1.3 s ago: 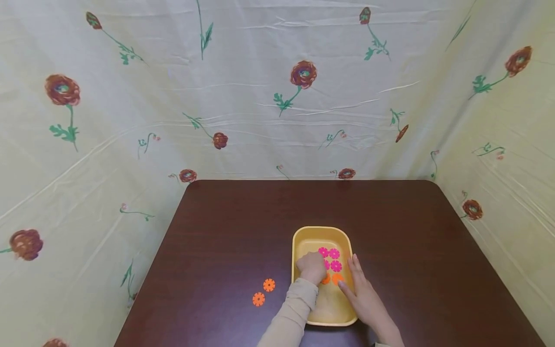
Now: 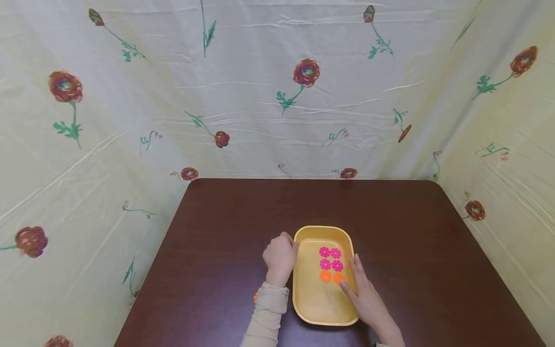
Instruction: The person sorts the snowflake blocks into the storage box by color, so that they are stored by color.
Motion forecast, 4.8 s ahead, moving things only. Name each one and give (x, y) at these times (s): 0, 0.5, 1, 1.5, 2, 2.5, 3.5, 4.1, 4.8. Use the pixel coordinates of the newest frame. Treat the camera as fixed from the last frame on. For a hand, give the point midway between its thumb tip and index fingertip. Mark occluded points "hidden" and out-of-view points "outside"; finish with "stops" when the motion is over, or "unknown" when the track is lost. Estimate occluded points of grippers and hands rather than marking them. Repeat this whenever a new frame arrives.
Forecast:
orange snowflake block: (270, 284) (270, 284) (270, 282) (270, 280) (268, 276) (278, 252) (332, 277) (338, 292) (340, 294)
left hand: (286, 245) (265, 268) (262, 283) (260, 280) (259, 270) (268, 247) (320, 268) (326, 280) (326, 278)

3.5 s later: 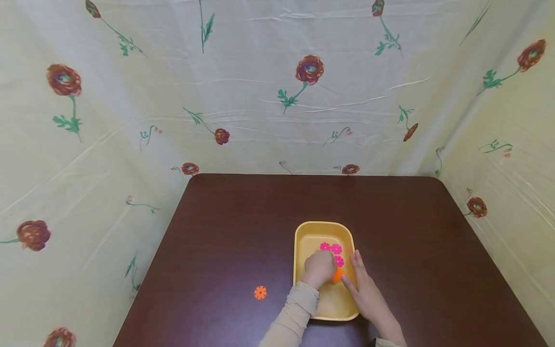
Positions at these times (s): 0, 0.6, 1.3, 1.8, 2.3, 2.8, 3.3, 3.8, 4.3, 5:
orange snowflake block: (336, 277) (342, 291) stops
orange snowflake block: (260, 292) (260, 292) (260, 292) (260, 292) (260, 292) (260, 292) (260, 292) (262, 295) (260, 292) (277, 271)
left hand: (324, 267) (330, 278) (330, 277) (313, 257) (282, 252) (261, 267) (257, 284) (255, 295) (253, 291) (267, 265)

